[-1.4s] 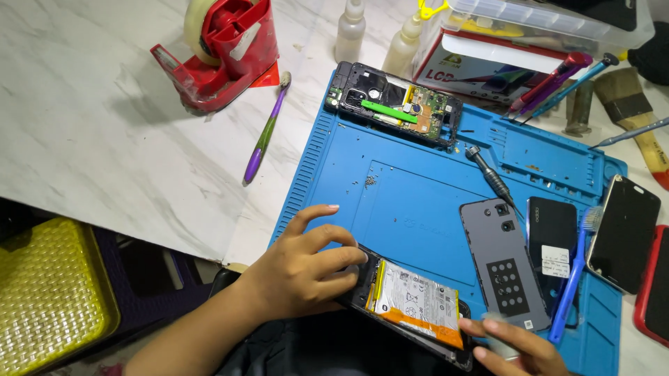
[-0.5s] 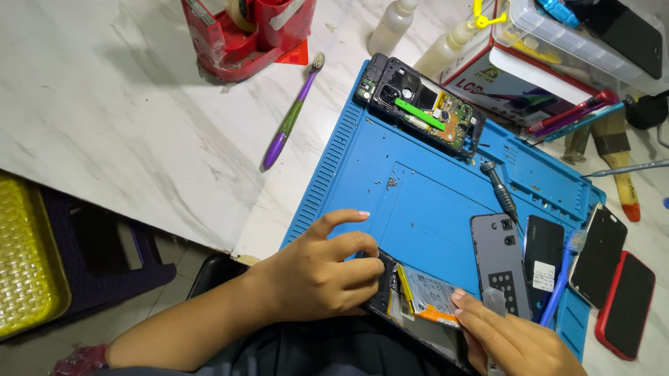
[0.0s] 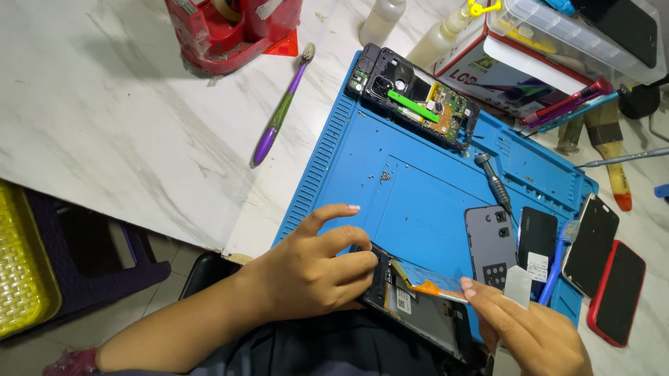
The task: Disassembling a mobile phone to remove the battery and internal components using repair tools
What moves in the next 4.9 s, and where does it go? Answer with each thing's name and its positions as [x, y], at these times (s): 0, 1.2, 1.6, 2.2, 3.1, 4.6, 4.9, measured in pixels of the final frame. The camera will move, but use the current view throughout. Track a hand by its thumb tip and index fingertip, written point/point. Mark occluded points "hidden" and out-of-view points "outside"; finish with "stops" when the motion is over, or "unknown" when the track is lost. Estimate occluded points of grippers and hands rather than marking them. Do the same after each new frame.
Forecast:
flat metal pry tool with red-white label: [510, 329] [506, 331] [511, 331] [515, 340] [514, 353] [505, 352] [503, 354]
left hand: [367, 265]/[351, 280] [370, 268]/[347, 288] [373, 272]/[350, 288] [375, 268]/[355, 282] [381, 276]/[362, 279] [379, 270]/[361, 276] [381, 283]/[363, 274]
right hand: [478, 350]/[469, 288] [466, 356]/[453, 302] [468, 361]/[467, 303] [475, 322]/[471, 304] [467, 340]/[468, 315] [469, 343]/[460, 324] [467, 342]/[461, 323]

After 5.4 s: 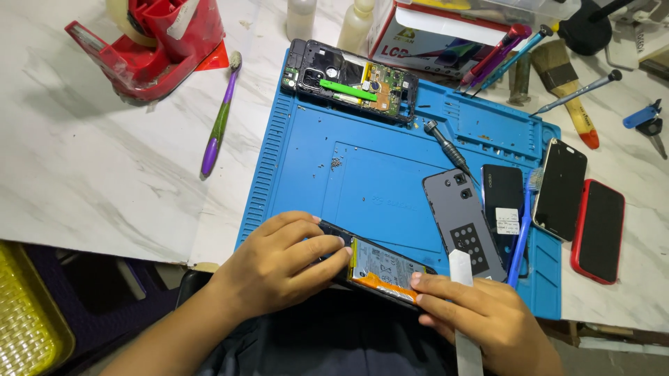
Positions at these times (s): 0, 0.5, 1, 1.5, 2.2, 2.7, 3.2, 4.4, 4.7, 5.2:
opened black phone chassis: [366, 265] [376, 262] [398, 257] [393, 239] [397, 235] [399, 237] [400, 239] [399, 238] [381, 250] [374, 253]
silver phone battery with orange tab: [388, 272] [394, 268] [415, 259] hidden hidden hidden hidden hidden [400, 262] [397, 270]
flat metal pry tool with red-white label: [465, 316] [464, 314] [481, 301] [514, 296] [541, 297] [533, 301] [538, 294] [555, 276] [561, 287] [563, 318]
left hand: [338, 259]/[344, 255] [367, 265]/[369, 265] [380, 249]/[376, 245] [375, 231]/[366, 218] [376, 227]/[368, 210] [377, 228]/[364, 213] [378, 231]/[365, 222] [380, 232]/[363, 219] [361, 239]/[354, 255] [373, 286]/[364, 269]
right hand: [426, 318]/[419, 299] [424, 310]/[424, 290] [432, 275]/[443, 263] [525, 308]/[481, 255] [471, 269]/[467, 260] [461, 278]/[460, 265] [467, 275]/[464, 264] [514, 274]/[517, 269] [518, 278]/[526, 273] [509, 300]/[529, 296]

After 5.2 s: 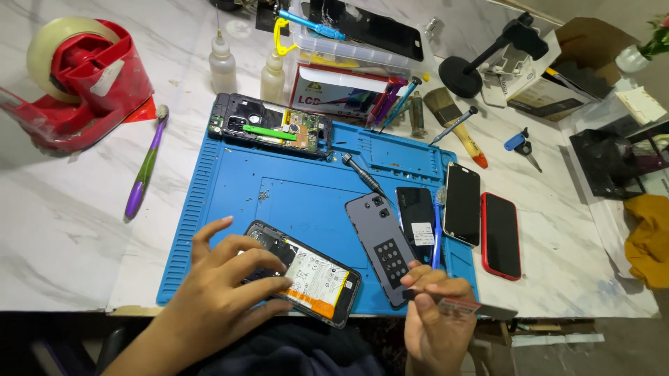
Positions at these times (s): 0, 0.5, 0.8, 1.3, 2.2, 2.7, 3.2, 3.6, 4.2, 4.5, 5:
flat metal pry tool with red-white label: [458, 305] [407, 335] [400, 337] [402, 342] [389, 340] [410, 331] [412, 323] [428, 330] [433, 334] [438, 334] [439, 331]
left hand: [296, 302]/[286, 287] [357, 309]/[353, 260] [344, 303]/[324, 288] [295, 264]/[297, 266] [333, 303]/[309, 291] [298, 282]/[277, 270] [223, 247]/[244, 236] [240, 255]/[229, 232] [297, 321]/[311, 249] [257, 325]/[300, 252] [279, 296]/[268, 270]
right hand: [417, 298]/[431, 291] [375, 313]/[389, 323] [362, 314]/[376, 324] [362, 317]/[375, 329] [354, 310]/[363, 321] [361, 310]/[375, 313] [370, 293]/[387, 300] [386, 303]/[396, 306] [390, 303]/[401, 308] [394, 301]/[407, 306] [389, 298]/[397, 297]

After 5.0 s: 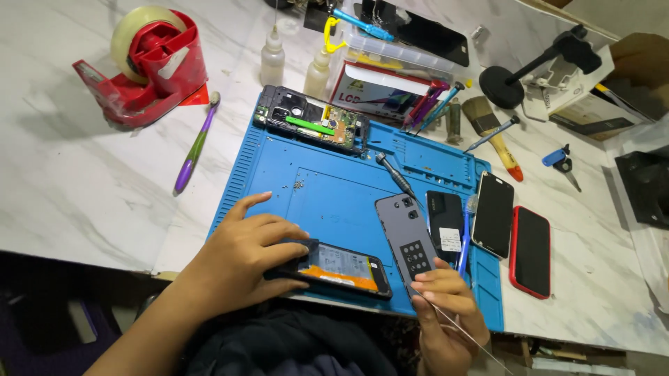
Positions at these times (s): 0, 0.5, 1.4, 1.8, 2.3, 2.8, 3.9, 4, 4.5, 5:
opened black phone chassis: [326, 266] [334, 242] [334, 242] [332, 244] [331, 246] [323, 242] [331, 244] [331, 243] [334, 244] [329, 239]
flat metal pry tool with red-white label: [466, 334] [457, 293] [450, 281] [428, 306] [436, 307] [387, 294] [405, 316] [402, 317] [437, 304] [389, 308]
left hand: [309, 281]/[301, 255] [312, 246]/[298, 213] [303, 237]/[304, 229] [302, 241]/[303, 235] stops
right hand: [417, 296]/[426, 296] [417, 278]/[430, 276] [401, 263]/[402, 258] [389, 280]/[397, 271] [413, 278]/[409, 250] [350, 256]/[348, 263] [394, 272]/[388, 281] [391, 271]/[388, 286] [401, 279]/[403, 267] [384, 261]/[375, 275]

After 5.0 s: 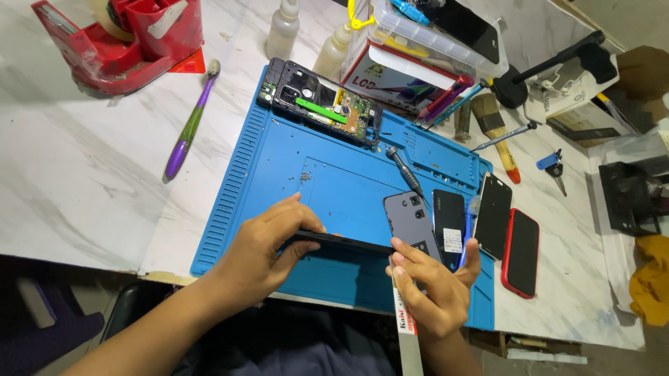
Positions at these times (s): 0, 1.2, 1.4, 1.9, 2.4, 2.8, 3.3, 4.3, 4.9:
opened black phone chassis: [345, 242] [341, 243] [346, 241] [342, 244] [340, 242] [339, 245] [335, 245] [340, 246] [328, 244]
flat metal pry tool with red-white label: [406, 316] [403, 314] [423, 317] [420, 279] [357, 316] [410, 283] [376, 308] [391, 291] [359, 264]
left hand: [318, 242]/[320, 236] [317, 240]/[320, 238] [314, 237]/[319, 228] [314, 240]/[318, 232] [314, 242]/[316, 233] [316, 244]/[318, 236] [313, 243]/[317, 236] [317, 250]/[316, 212] [308, 245]/[306, 234]
right hand: [401, 267]/[390, 281] [383, 273]/[383, 275] [393, 288]/[395, 278] [365, 251]/[369, 259] [346, 255]/[345, 277] [360, 252]/[358, 259] [335, 264]/[337, 268] [338, 259]/[340, 264] [307, 246]/[309, 253]

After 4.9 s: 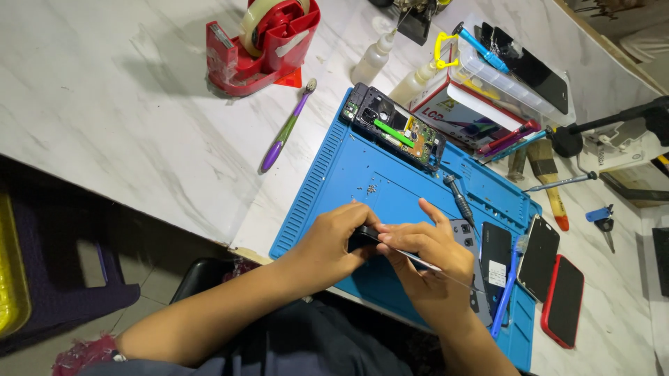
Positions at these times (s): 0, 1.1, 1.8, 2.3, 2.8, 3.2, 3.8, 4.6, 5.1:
opened black phone chassis: [397, 247] [409, 244] [418, 251] [413, 259] [413, 259] [417, 258] [418, 252] [434, 278] [473, 320]
silver phone battery with orange tab: hidden hidden [432, 244] [426, 259] hidden hidden hidden hidden hidden
flat metal pry tool with red-white label: [431, 267] [446, 253] [527, 304] [537, 317] [536, 326] [506, 346] [526, 296] [516, 353] outside
left hand: [372, 247]/[375, 236] [381, 235]/[381, 237] [379, 235]/[383, 233] [387, 256]/[392, 235] [386, 255]/[388, 242] [389, 254]/[388, 246] [393, 251]/[389, 243] [397, 273]/[403, 239] [438, 304]/[445, 300]
right hand: [383, 244]/[385, 250] [387, 238]/[393, 242] [477, 297]/[480, 299] [488, 296]/[492, 294] [484, 298]/[489, 297] [472, 291]/[482, 298] [481, 274]/[487, 281] [459, 327]/[474, 319] outside/[551, 372]

